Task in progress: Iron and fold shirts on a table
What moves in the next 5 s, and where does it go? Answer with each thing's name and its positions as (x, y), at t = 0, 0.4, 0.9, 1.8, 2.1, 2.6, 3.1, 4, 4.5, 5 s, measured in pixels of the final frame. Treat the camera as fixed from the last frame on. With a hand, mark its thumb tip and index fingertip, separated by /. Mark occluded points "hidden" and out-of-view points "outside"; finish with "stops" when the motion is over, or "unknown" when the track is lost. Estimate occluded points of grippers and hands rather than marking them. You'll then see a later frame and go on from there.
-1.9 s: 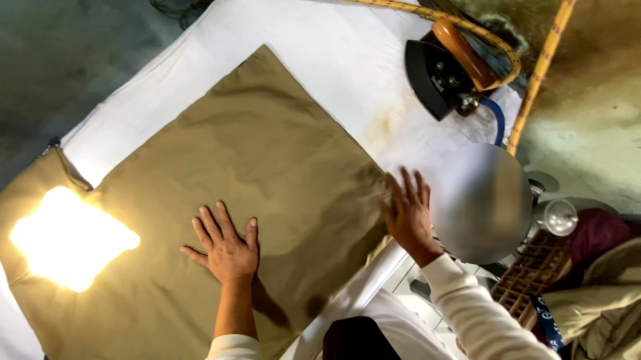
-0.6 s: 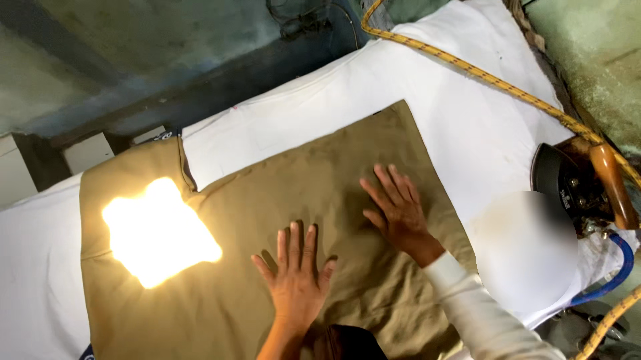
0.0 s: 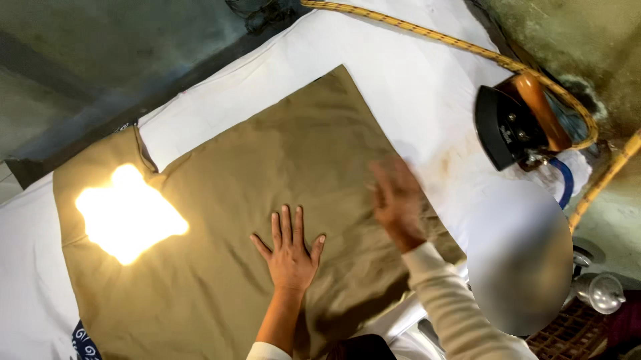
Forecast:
khaki shirt with blue patterned trim: (255, 230) (255, 230) (255, 230) (255, 230) (255, 230) (239, 236) (234, 240) (242, 252) stops
black steam iron with wooden handle: (518, 122) (518, 122) (508, 121) (359, 179) (326, 123) (266, 128) (183, 190) (141, 261) (370, 150) (311, 216)
left hand: (323, 236)/(299, 209) (327, 237)/(302, 208) (324, 238)/(298, 210) (309, 235)/(289, 213) (245, 159)/(231, 149) (160, 170)/(148, 168) (73, 250)/(66, 254) (83, 343)/(74, 339) outside outside
right hand: (372, 183)/(372, 161) (327, 182)/(332, 183) (512, 124)/(548, 99) (371, 178)/(361, 163) (320, 117)/(336, 106) (260, 123)/(256, 113) (166, 193)/(166, 190) (138, 260)/(137, 261) (368, 148)/(373, 141) (316, 222)/(320, 217)

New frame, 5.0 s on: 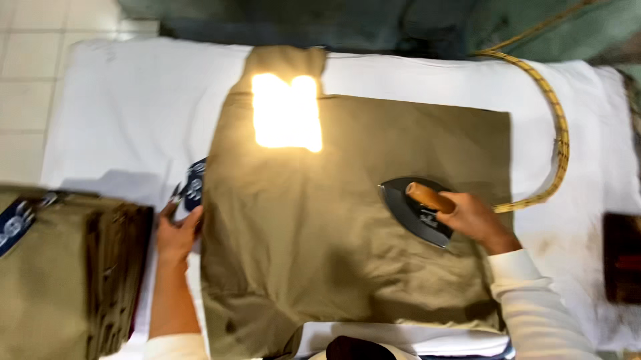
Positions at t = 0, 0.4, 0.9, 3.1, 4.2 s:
black steam iron with wooden handle: (421, 209) (287, 200) (218, 178) (514, 200) (384, 316)
left hand: (199, 208)/(175, 205) (198, 214)/(178, 213) (187, 239)/(199, 241) unknown
right hand: (437, 213)/(441, 212) (294, 203)/(292, 192) (218, 170)/(223, 165) (531, 199)/(532, 199) (396, 331)/(396, 328)

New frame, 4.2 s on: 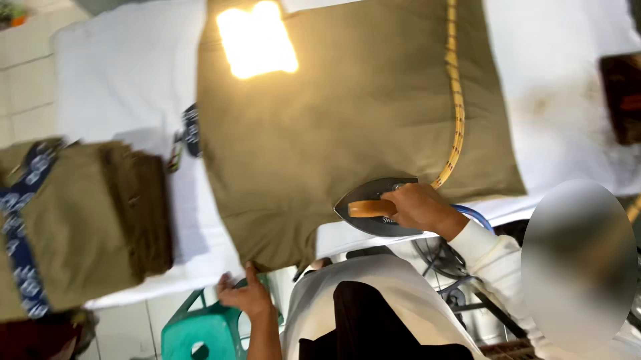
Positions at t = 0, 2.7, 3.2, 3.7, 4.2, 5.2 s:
khaki shirt with blue patterned trim: (346, 115) (346, 115) (346, 115) (346, 115) (348, 117) (337, 88)
black steam iron with wooden handle: (382, 207) (560, 110) (637, 92) outside stops
right hand: (394, 214)/(394, 212) (573, 105)/(591, 96) outside (487, 149)/(503, 121) (511, 185)/(518, 186) (403, 140)/(414, 108)

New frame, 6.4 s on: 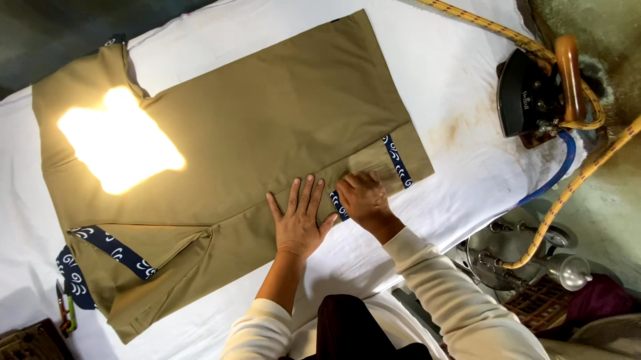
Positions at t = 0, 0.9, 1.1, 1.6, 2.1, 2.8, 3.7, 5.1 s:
khaki shirt with blue patterned trim: (235, 165) (235, 165) (235, 165) (235, 165) (235, 165) (223, 169) (245, 155) (241, 162)
left hand: (336, 215)/(322, 181) (322, 213)/(318, 183) (323, 212)/(319, 182) (294, 241)/(286, 217) (147, 328)/(128, 319) (129, 332)/(121, 325) (155, 277)/(120, 266) (125, 248)/(123, 242)
right hand: (339, 187)/(341, 187) (333, 210)/(333, 212) (334, 221)/(336, 222) (421, 238)/(423, 234) (325, 206)/(326, 188) (121, 202)/(125, 196) (186, 170)/(189, 159) (171, 264)/(145, 239)

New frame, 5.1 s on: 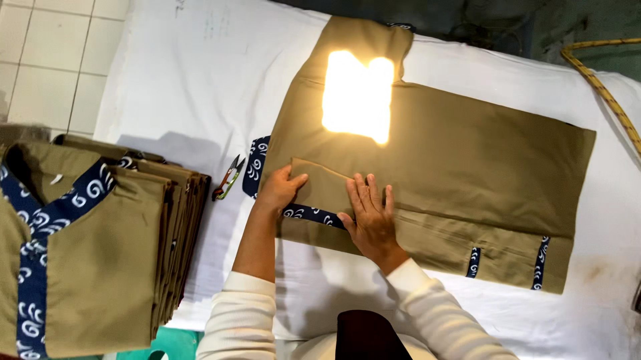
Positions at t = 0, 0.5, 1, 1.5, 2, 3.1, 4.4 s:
khaki shirt with blue patterned trim: (426, 175) (421, 172) (421, 172) (409, 170) (420, 177) (417, 204) (429, 202)
left hand: (311, 175)/(305, 168) (370, 202)/(359, 173) (373, 205)/(361, 172) (287, 132)/(280, 120) (283, 113)/(285, 111) (279, 123)/(288, 119) (344, 144)/(319, 117)
right hand: (342, 213)/(345, 183) (373, 193)/(378, 189) (528, 241)/(546, 231) (544, 217)/(552, 208) (541, 135)/(537, 109) (418, 139)/(435, 131) (471, 184)/(489, 161)

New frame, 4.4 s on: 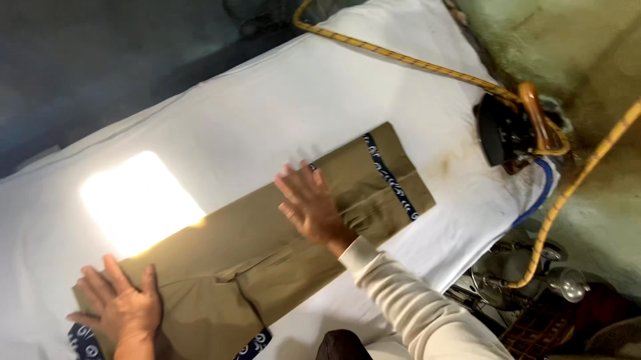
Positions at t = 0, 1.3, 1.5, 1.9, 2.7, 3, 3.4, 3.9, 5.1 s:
khaki shirt with blue patterned trim: (255, 255) (269, 236) (264, 240) (279, 244) (279, 244) (273, 254) stops
left hand: (149, 266)/(108, 259) (231, 223)/(222, 219) (333, 195)/(322, 170) (354, 201)/(332, 165) outside/(59, 346) outside/(151, 340) outside/(142, 338) (156, 335)/(110, 335) (86, 293)/(71, 286)
right hand: (279, 207)/(275, 179) (418, 164)/(419, 175) (403, 159)/(406, 163) (373, 144)/(381, 123) (319, 220)/(306, 206) (257, 346)/(247, 353) (227, 272)/(224, 252) (214, 313)/(202, 284) (382, 215)/(385, 196)

